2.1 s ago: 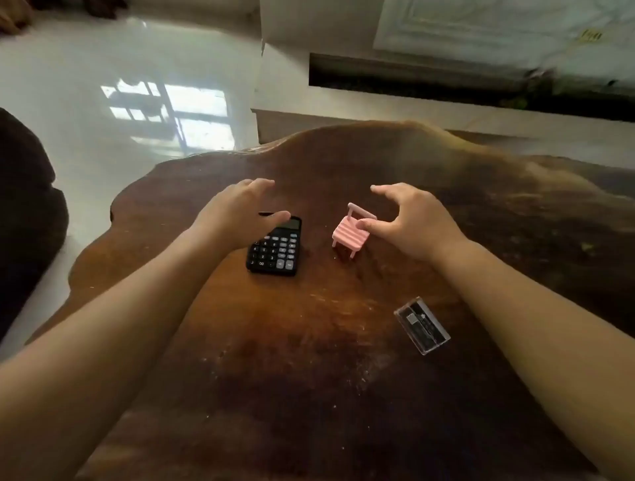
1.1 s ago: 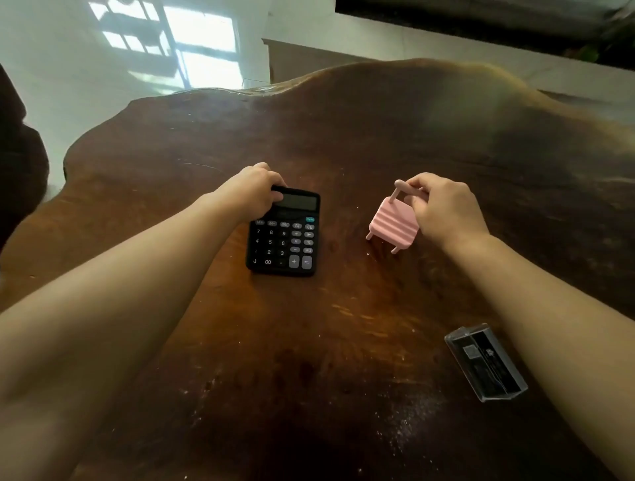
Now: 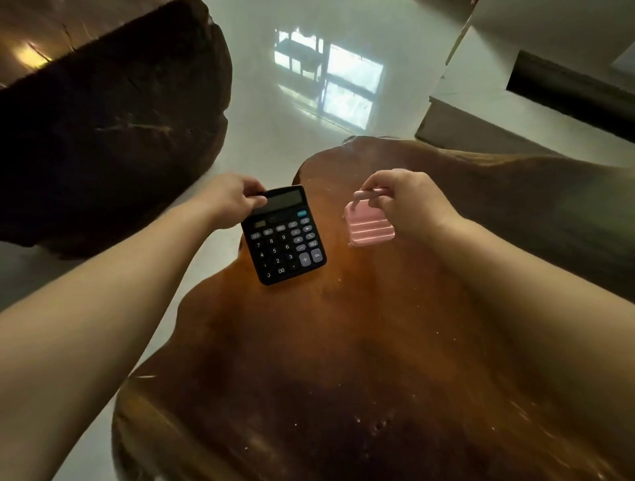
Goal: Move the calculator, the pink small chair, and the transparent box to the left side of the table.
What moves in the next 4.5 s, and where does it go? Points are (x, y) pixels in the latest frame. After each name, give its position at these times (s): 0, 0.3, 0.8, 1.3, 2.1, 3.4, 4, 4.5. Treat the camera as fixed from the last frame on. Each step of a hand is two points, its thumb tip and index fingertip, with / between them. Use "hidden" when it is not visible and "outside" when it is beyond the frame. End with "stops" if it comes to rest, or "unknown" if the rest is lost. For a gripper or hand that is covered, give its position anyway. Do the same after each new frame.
black calculator: (284, 235) (274, 240) (280, 243) (285, 249) stops
small pink chair: (369, 219) (335, 216) stops
transparent box with black card: outside outside outside outside outside (526, 329) (395, 237) (375, 226)
left hand: (265, 197)/(268, 195) (255, 205)/(256, 202) (265, 210)/(262, 203) (387, 215)/(362, 157) outside/(625, 413) (444, 360)/(397, 277) (381, 334)/(345, 269) (378, 333)/(343, 275)
right hand: (377, 197)/(362, 191) (336, 189)/(321, 186) (334, 199)/(317, 172) (418, 238)/(451, 175) outside (524, 346)/(521, 302) (407, 245)/(392, 218) (387, 229)/(369, 204)

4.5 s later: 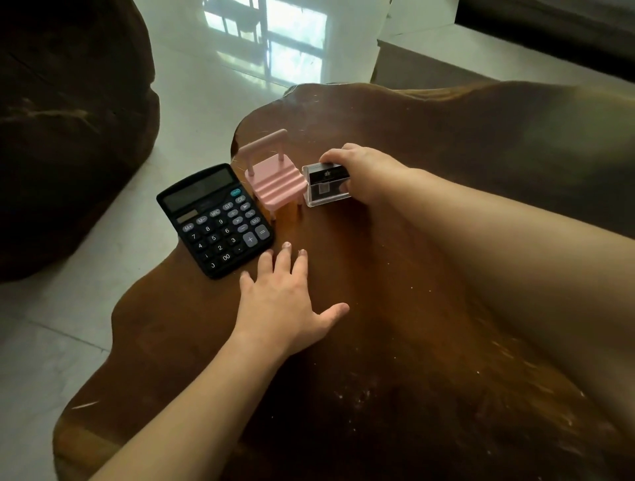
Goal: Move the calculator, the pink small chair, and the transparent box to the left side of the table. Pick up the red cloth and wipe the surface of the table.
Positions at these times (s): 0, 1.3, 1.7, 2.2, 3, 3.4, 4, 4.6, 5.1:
red cloth: hidden hidden hidden hidden hidden hidden outside outside (402, 428)
right hand: (343, 185)/(319, 159) outside unknown

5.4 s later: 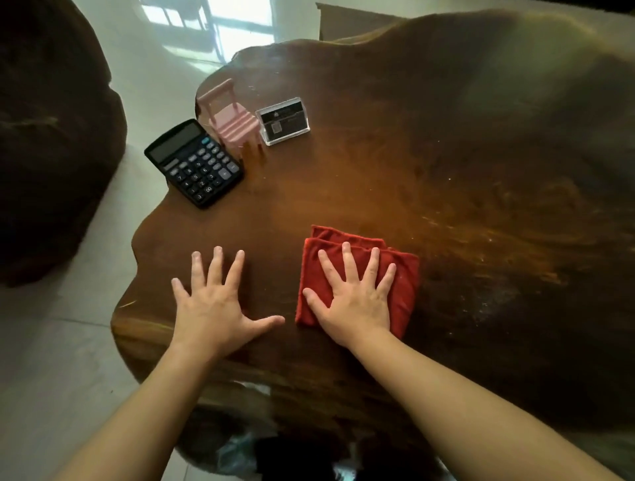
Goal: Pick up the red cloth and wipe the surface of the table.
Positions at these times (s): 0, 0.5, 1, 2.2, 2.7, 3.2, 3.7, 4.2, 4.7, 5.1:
red cloth: (357, 283) (268, 270) (387, 207) (542, 309) (378, 296) (335, 320) (529, 357) outside (634, 344) (498, 271)
left hand: (283, 313)/(237, 249) (264, 332)/(202, 261) (326, 310)/(270, 240) (369, 328)/(328, 246) (309, 356)/(256, 274) (314, 380)/(263, 286) (452, 369)/(414, 276) (518, 339)/(486, 262) (498, 328)/(468, 255) (444, 305)/(410, 235)
right hand: (307, 287)/(325, 247) (226, 302)/(224, 259) (349, 207)/(356, 181) (495, 288)/(508, 266) (328, 297)/(337, 262) (298, 339)/(293, 301) (480, 345)/(487, 313) (627, 386)/outside (573, 315)/(586, 292) (452, 268)/(455, 237)

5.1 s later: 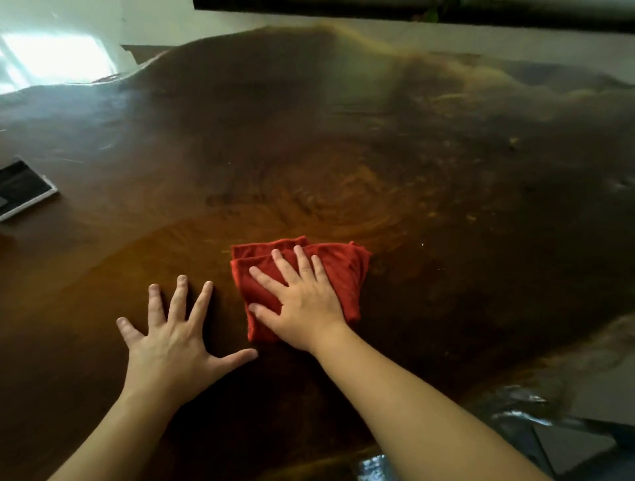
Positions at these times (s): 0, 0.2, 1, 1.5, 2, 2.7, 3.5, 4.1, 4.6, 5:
red cloth: (300, 288) (296, 277) (498, 360) (469, 301) (335, 192) (95, 279) (157, 326) (215, 358) outside outside
left hand: (252, 350)/(205, 278) (262, 340)/(214, 271) (397, 338)/(357, 262) (292, 328)/(247, 257) (154, 332)/(96, 271) outside outside outside outside outside
right hand: (252, 303)/(254, 264) (260, 288)/(258, 255) (482, 356)/(488, 337) (421, 276)/(427, 263) (278, 188)/(287, 172) outside (78, 386)/(74, 346) (117, 422)/(120, 374) outside outside

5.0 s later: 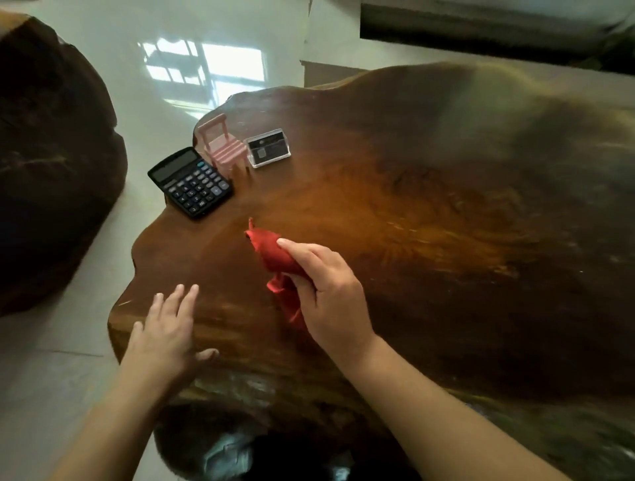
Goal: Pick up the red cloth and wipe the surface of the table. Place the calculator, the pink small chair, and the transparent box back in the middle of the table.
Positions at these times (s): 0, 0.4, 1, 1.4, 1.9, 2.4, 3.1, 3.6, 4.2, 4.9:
black calculator: (190, 182) (190, 182) (190, 182) (190, 182) (188, 186) (294, 181) (400, 191) stops
small pink chair: (225, 147) (225, 147) (225, 147) (225, 147) (223, 153) (343, 162) (455, 192) stops
red cloth: (280, 270) (361, 292) (356, 297) stops
left hand: (221, 346)/(192, 278) (293, 305)/(275, 254) (177, 182)/(158, 165) (152, 166)/(142, 158) (151, 169)/(157, 166) (266, 151)/(275, 148) (386, 160)/(395, 160) (381, 160)/(390, 161) (316, 188)/(296, 157) (256, 202)/(229, 175)
right hand: (297, 270)/(290, 237) (326, 309)/(329, 284) (258, 161)/(253, 148) (225, 135)/(205, 105) (227, 123)/(213, 124) (356, 132)/(344, 129) (471, 169)/(464, 160) (475, 170)/(472, 154) (378, 155)/(379, 133) (262, 154)/(247, 129)

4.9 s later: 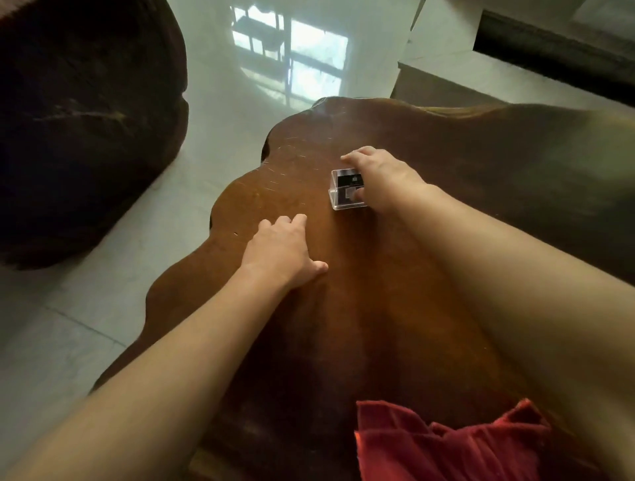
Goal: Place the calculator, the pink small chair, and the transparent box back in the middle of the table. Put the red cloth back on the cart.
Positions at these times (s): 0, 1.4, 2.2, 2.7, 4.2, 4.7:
transparent box with black card: (352, 188) outside outside outside outside hidden
red cloth: (446, 448) (446, 448) (446, 448) (448, 477) hidden hidden
left hand: (331, 264)/(303, 213) (569, 365)/(537, 298) (505, 348)/(483, 303) (466, 455)/(430, 399) unknown
right hand: (354, 194)/(343, 154) outside outside outside/(559, 438) unknown

